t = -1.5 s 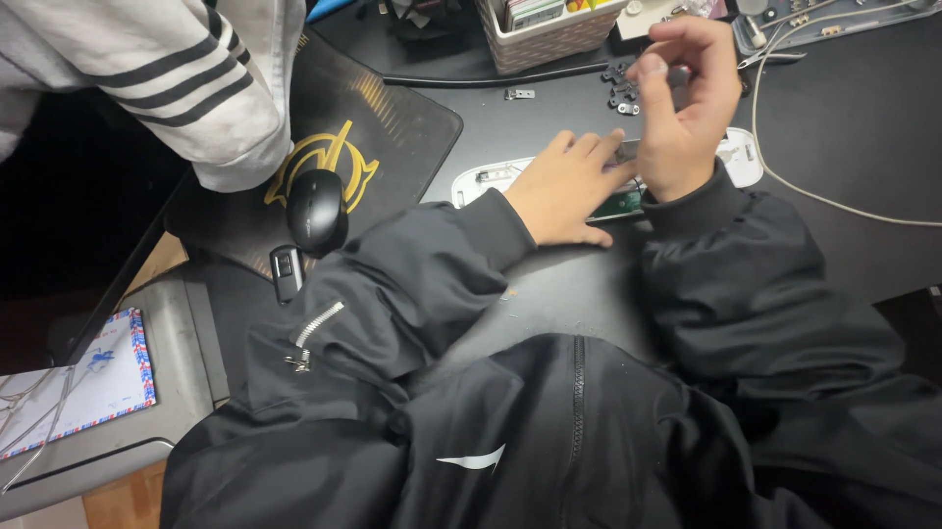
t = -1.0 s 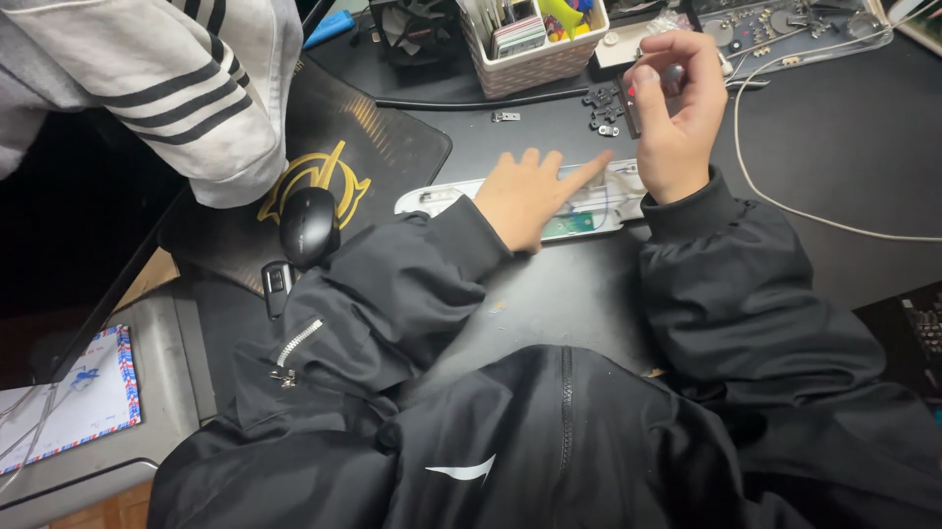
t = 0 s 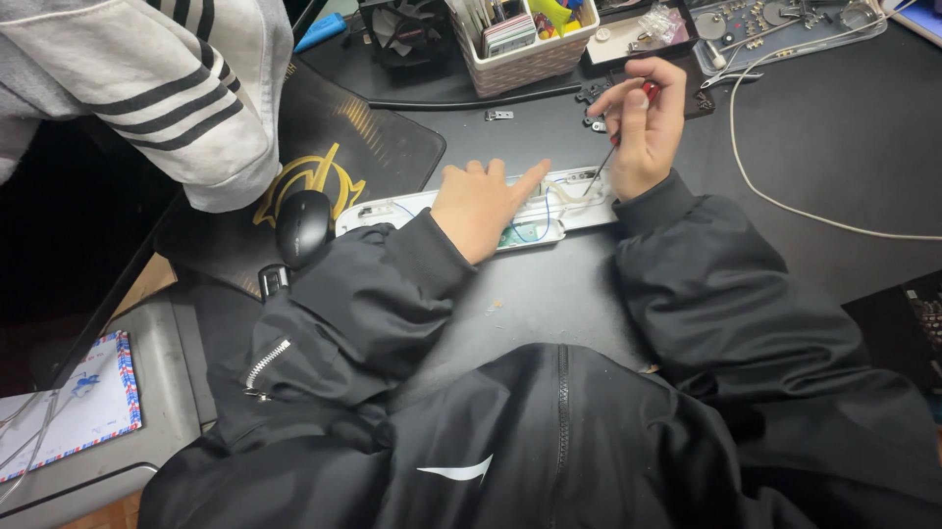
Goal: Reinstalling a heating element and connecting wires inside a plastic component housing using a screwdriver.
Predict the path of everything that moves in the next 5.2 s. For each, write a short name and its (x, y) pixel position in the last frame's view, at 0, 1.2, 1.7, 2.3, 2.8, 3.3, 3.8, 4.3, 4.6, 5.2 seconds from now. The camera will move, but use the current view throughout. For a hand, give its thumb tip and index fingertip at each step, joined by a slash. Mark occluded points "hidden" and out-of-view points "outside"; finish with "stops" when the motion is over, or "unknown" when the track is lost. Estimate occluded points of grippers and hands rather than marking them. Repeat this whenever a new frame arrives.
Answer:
red-handled screwdriver: (624, 125) (626, 132) (622, 133) (617, 141) (602, 146) (622, 133) (615, 134) stops
white plastic housing with circuit board and wires: (523, 217) (529, 228) (518, 239) (517, 240) (516, 240) stops
left hand: (490, 219)/(546, 165) (548, 192)/(548, 195) (530, 197)/(535, 197) (555, 184)/(558, 185) (555, 184)/(556, 180) (551, 183)/(555, 184) (547, 179)/(555, 184) (545, 178)/(556, 183) (542, 171)/(557, 174) (556, 174)/(562, 177)
right hand: (639, 91)/(630, 74) (641, 103)/(641, 88) (639, 107)/(636, 91) (612, 140)/(624, 116) (577, 150)/(614, 104) (605, 121)/(652, 76) (600, 134)/(640, 83) (594, 125)/(644, 73) (597, 122)/(648, 76) (597, 127)/(644, 84)

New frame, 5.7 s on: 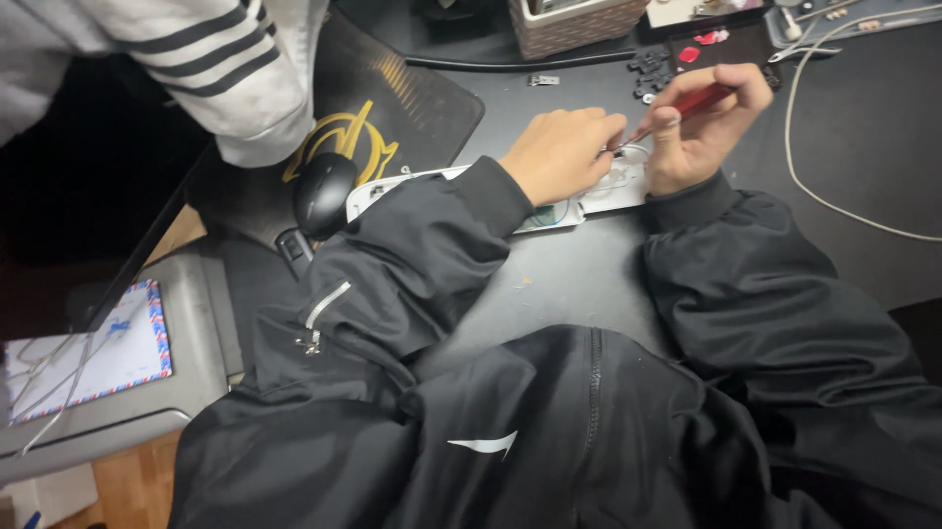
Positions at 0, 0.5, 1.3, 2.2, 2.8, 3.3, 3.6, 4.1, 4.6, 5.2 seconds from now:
right hand: (664, 108)/(713, 77) (662, 110)/(709, 78) (675, 123)/(692, 80) (665, 127)/(712, 74) (664, 115)/(713, 59) (681, 116)/(708, 74) (687, 117)/(705, 80) (653, 117)/(703, 72) (667, 114)/(727, 53) (686, 110)/(716, 67)

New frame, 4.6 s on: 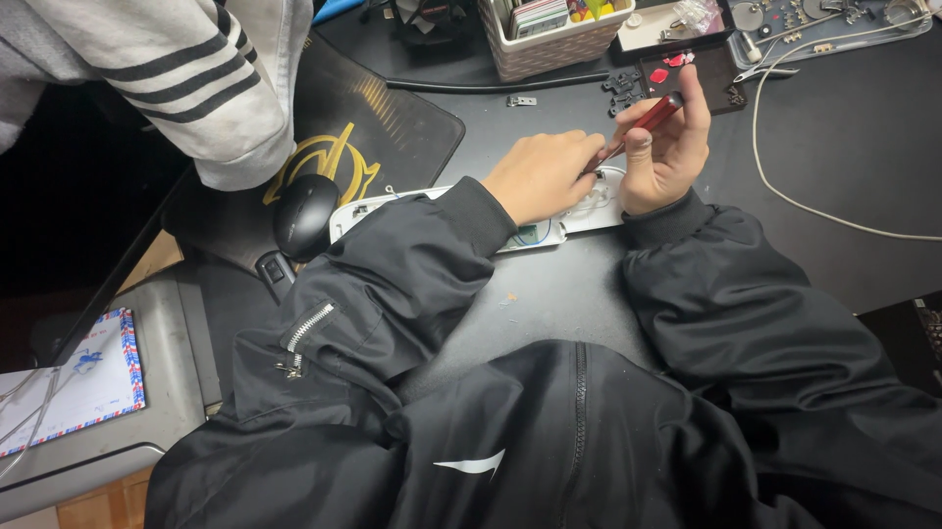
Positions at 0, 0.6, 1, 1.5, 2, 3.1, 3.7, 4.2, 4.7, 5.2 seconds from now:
right hand: (639, 130)/(691, 73) (656, 126)/(682, 86) (655, 129)/(673, 93) (627, 133)/(675, 88) (642, 130)/(686, 77) (632, 135)/(676, 97) (622, 131)/(685, 80) (635, 126)/(679, 78) (651, 129)/(679, 84) (622, 130)/(677, 90)

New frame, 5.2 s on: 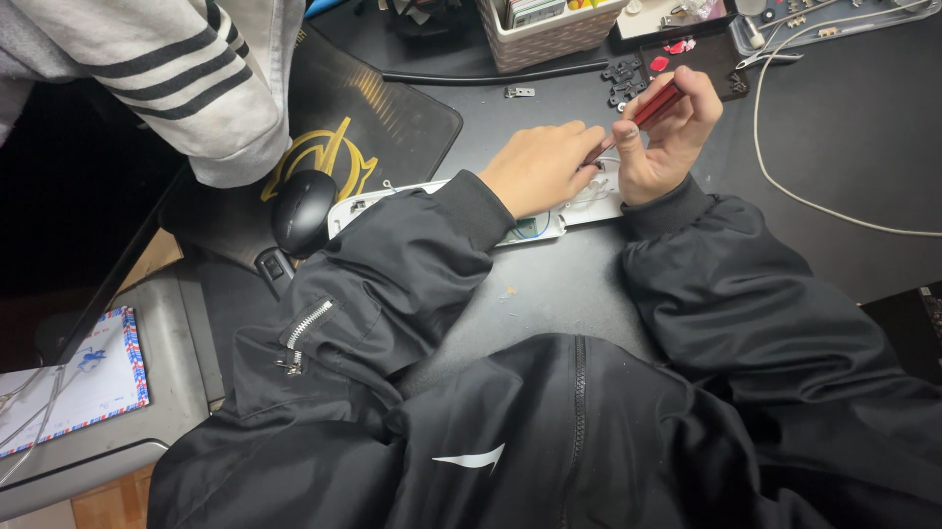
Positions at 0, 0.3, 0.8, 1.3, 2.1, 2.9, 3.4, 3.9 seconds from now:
right hand: (621, 119)/(677, 77) (618, 117)/(683, 62) (632, 116)/(679, 62) (650, 119)/(687, 68) (625, 123)/(673, 81) (628, 118)/(678, 69) (643, 117)/(681, 67) (650, 121)/(683, 71)

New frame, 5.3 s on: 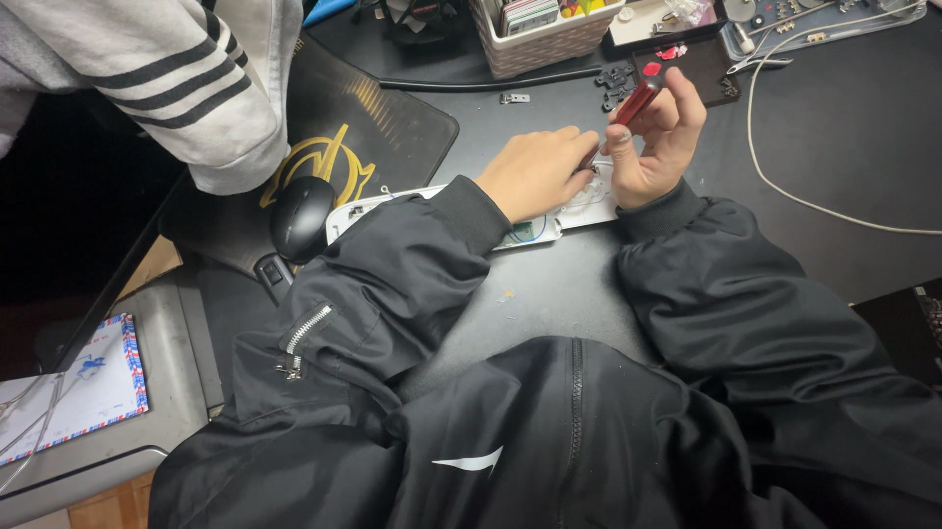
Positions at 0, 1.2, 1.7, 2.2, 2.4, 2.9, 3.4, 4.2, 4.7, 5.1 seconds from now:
red-handled screwdriver: (630, 109) (630, 115) (630, 111) (628, 107) (629, 108) (630, 117) (640, 116) (642, 114) (638, 109) (655, 105)
right hand: (612, 125)/(673, 73) (637, 120)/(668, 72) (604, 125)/(666, 70) (613, 117)/(665, 60) (615, 117)/(665, 58) (634, 120)/(691, 61) (646, 121)/(691, 68) (648, 124)/(678, 76) (622, 119)/(684, 61) (658, 105)/(711, 48)

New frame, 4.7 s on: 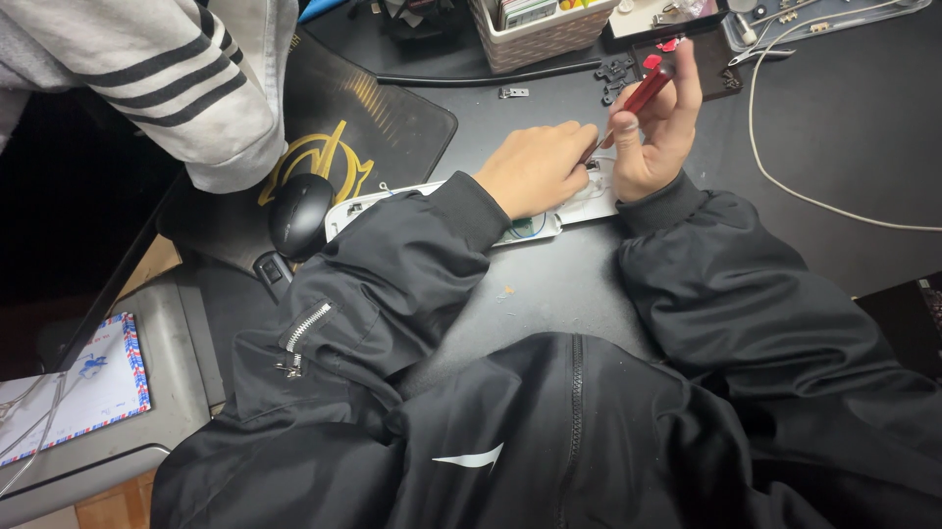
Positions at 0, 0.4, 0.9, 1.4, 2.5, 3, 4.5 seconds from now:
red-handled screwdriver: (637, 101) (654, 98) (652, 97) (649, 90) (623, 114) (623, 120) (622, 131)
left hand: (574, 163)/(575, 161) (578, 163)/(575, 162) (578, 163)/(573, 163) (577, 144)/(567, 143) (564, 142)/(562, 154) (569, 147)/(566, 161) (567, 151)/(570, 164)
right hand: (621, 112)/(684, 52) (657, 98)/(711, 39) (657, 94)/(696, 38) (650, 95)/(686, 43) (609, 129)/(659, 71) (587, 145)/(652, 89) (636, 126)/(651, 108)

